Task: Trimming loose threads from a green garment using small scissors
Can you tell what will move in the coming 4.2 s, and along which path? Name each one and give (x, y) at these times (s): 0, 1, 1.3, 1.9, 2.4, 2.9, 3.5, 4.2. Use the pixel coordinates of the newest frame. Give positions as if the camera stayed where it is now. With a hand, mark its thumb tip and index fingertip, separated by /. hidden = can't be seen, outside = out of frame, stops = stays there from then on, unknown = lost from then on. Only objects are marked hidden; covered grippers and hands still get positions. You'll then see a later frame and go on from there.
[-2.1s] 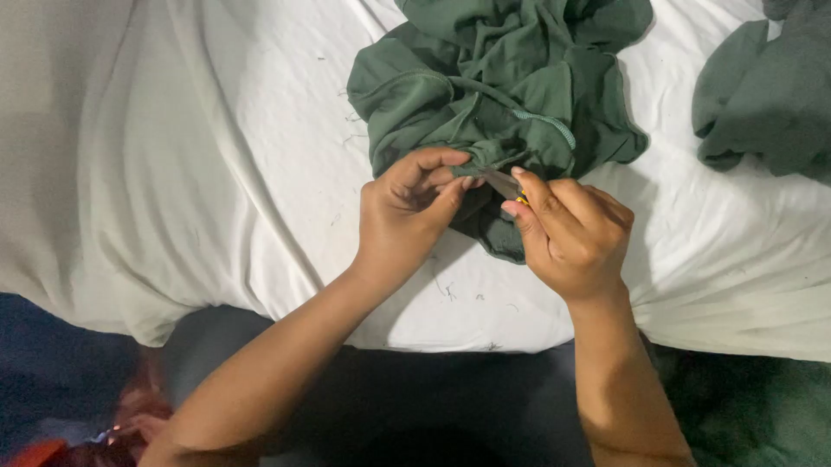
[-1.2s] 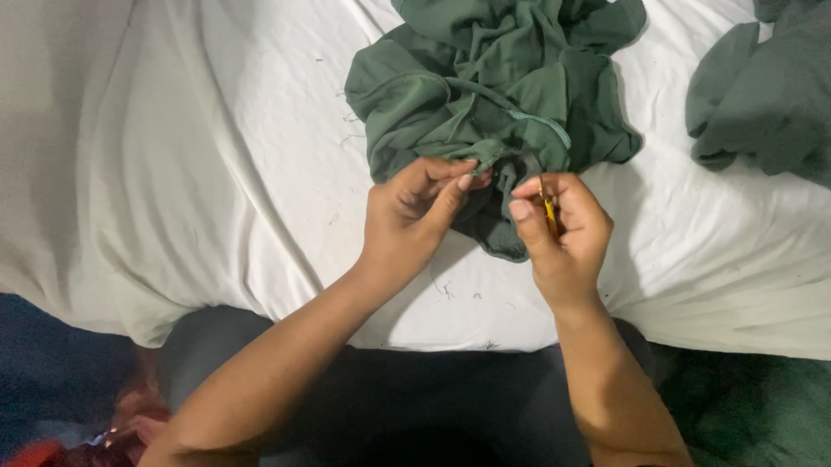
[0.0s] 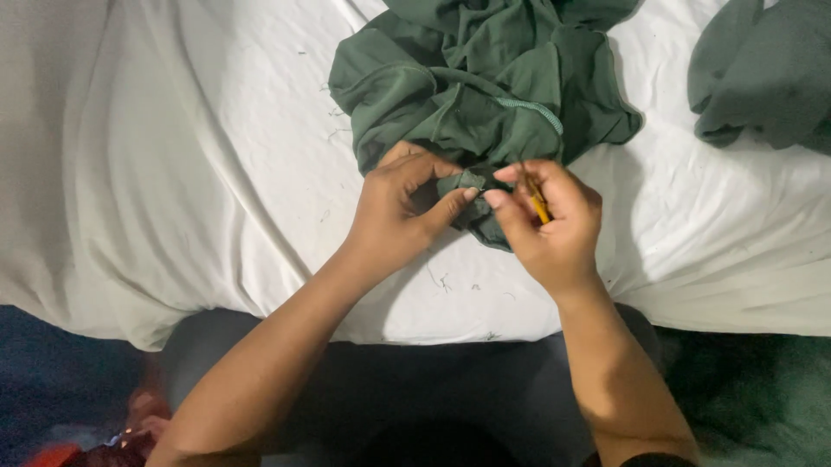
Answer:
small yellow-handled thread snips: (535, 198) (516, 202) (509, 208) (553, 191) (550, 183) (540, 194) (534, 190) (501, 203)
left hand: (471, 192)/(462, 179) (474, 201)/(461, 189) (470, 201)/(460, 187) (476, 203)/(466, 189) (476, 200)/(472, 184) (470, 195)/(467, 175) (492, 211)/(482, 176) (439, 153)/(435, 152)
right hand: (491, 193)/(503, 177) (512, 177)/(509, 175) (494, 191)/(497, 182) (543, 169)/(526, 174) (518, 168)/(515, 173) (497, 200)/(500, 182) (495, 181)/(496, 185) (516, 188)/(477, 195)

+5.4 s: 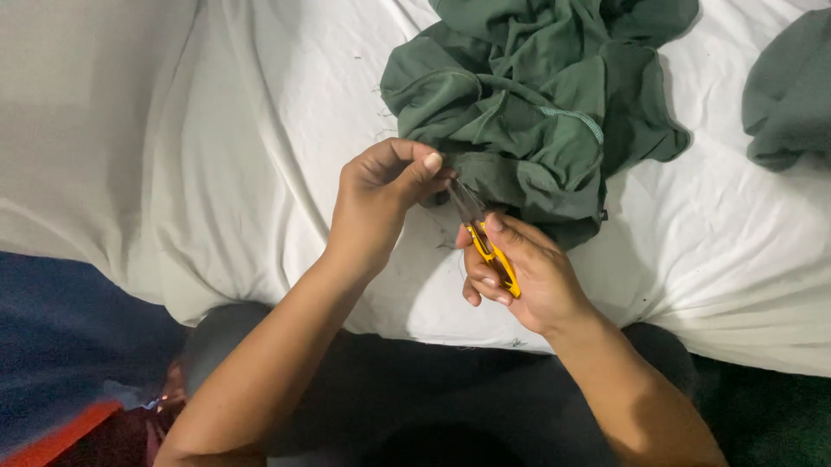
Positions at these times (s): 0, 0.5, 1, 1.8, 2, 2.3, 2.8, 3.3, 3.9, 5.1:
small yellow-handled thread snips: (482, 236) (472, 233) (510, 224) (509, 199) (508, 194) (510, 192) (513, 189) (512, 188) (509, 189) (520, 184)
left hand: (441, 158)/(439, 161) (441, 175)/(440, 181) (437, 172)/(440, 179) (466, 177)/(471, 171) (468, 178)/(471, 170) (473, 179)/(475, 172) (477, 176)/(479, 171) (478, 178)/(479, 173) (482, 181)/(481, 170) (471, 174)/(475, 162)
right hand: (494, 222)/(463, 241) (483, 218)/(452, 238) (531, 210)/(483, 224) (502, 208)/(511, 179) (504, 207)/(509, 179) (504, 203)/(510, 178) (511, 201)/(516, 177) (509, 201)/(513, 180) (506, 201)/(512, 176) (514, 193)/(523, 173)

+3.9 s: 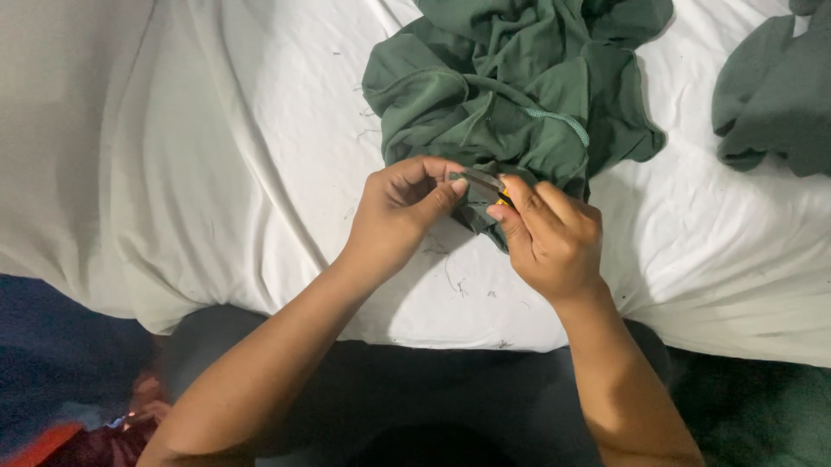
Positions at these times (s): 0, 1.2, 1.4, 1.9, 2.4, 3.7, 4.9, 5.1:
small yellow-handled thread snips: (499, 193) (510, 187) (512, 187) (502, 195) (538, 189) (529, 185) (542, 181) (528, 185)
left hand: (471, 185)/(470, 173) (460, 177)/(464, 165) (461, 177)/(465, 165) (471, 178)/(474, 164) (464, 178)/(459, 163) (470, 188)/(468, 182) (429, 153)/(433, 162) (482, 185)/(476, 179)
right hand: (496, 206)/(501, 180) (504, 197)/(512, 176) (508, 196)/(512, 174) (499, 209)/(508, 179) (528, 193)/(536, 167) (506, 188)/(514, 199) (515, 180)/(524, 191) (505, 187)/(512, 196)

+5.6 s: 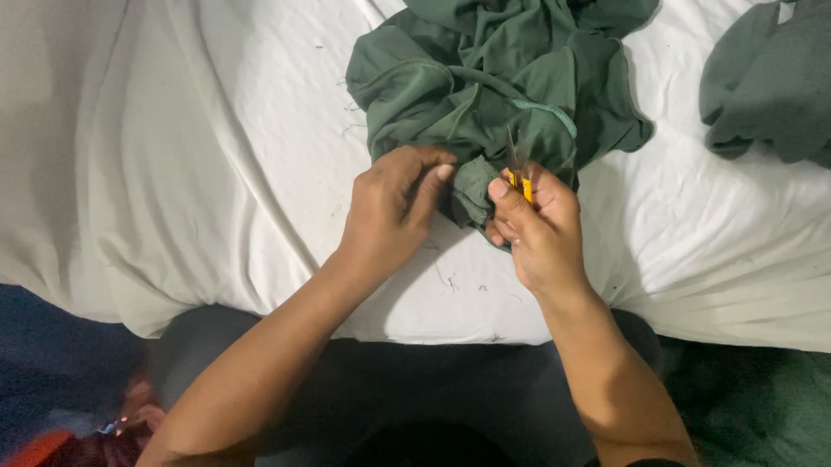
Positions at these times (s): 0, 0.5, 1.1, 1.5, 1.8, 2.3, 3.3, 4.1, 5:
small yellow-handled thread snips: (519, 178) (527, 176) (532, 173) (534, 171) (535, 170) (524, 176) (521, 181) stops
left hand: (446, 166)/(452, 167) (420, 149)/(422, 162) (458, 170)/(452, 169) (415, 141)/(424, 158) (438, 184)/(460, 153) (446, 171)/(458, 174) (458, 174)/(453, 150) (447, 171)/(451, 172) (436, 159)/(435, 168)
right hand: (497, 181)/(502, 187) (500, 176)/(506, 178) (507, 172)/(510, 172) (509, 170)/(514, 171) (508, 170)/(512, 170) (499, 178)/(504, 176) stops

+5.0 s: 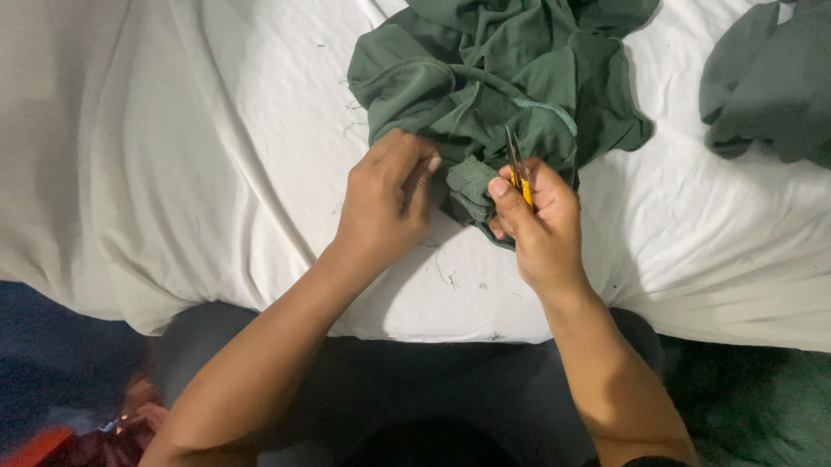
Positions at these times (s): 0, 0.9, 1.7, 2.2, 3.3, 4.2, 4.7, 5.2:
small yellow-handled thread snips: (519, 179) (488, 212) (485, 206) (505, 186) (484, 184) stops
left hand: (436, 156)/(436, 165) (426, 144)/(439, 154) (430, 150)/(441, 157) (461, 172)/(438, 135) (454, 167)/(455, 133) (439, 153)/(442, 141) stops
right hand: (499, 180)/(503, 176) (502, 202)/(467, 205) (492, 192)/(467, 207) (510, 188)/(492, 176) (479, 195)/(488, 166) (473, 197)/(480, 169) stops

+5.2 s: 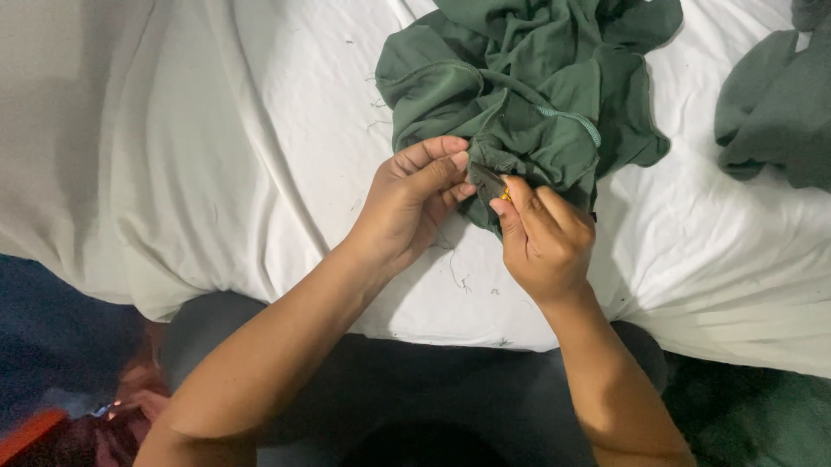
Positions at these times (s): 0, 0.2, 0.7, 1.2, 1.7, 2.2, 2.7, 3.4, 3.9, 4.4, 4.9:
small yellow-handled thread snips: (504, 191) (505, 191) (502, 194) (529, 176) (524, 180) (540, 191) (544, 192) (547, 177) (549, 175) (535, 211) (529, 215)
left hand: (465, 158)/(466, 147) (463, 159)/(467, 148) (464, 161)/(466, 148) (457, 154)/(463, 140) (455, 150)/(457, 138) (477, 169)/(464, 124) (494, 190)/(485, 170) (487, 185)/(479, 182) (499, 195)/(485, 191) (498, 197)/(490, 191) (499, 198)/(493, 195)
right hand: (497, 199)/(505, 176) (497, 202)/(509, 176) (495, 201)/(504, 181) (524, 186)/(530, 167) (520, 187)/(529, 163) (509, 192)/(526, 164) (516, 184)/(521, 179) (519, 179)/(517, 179) (521, 179)/(517, 178) (506, 193)/(517, 185) (496, 200)/(513, 188)

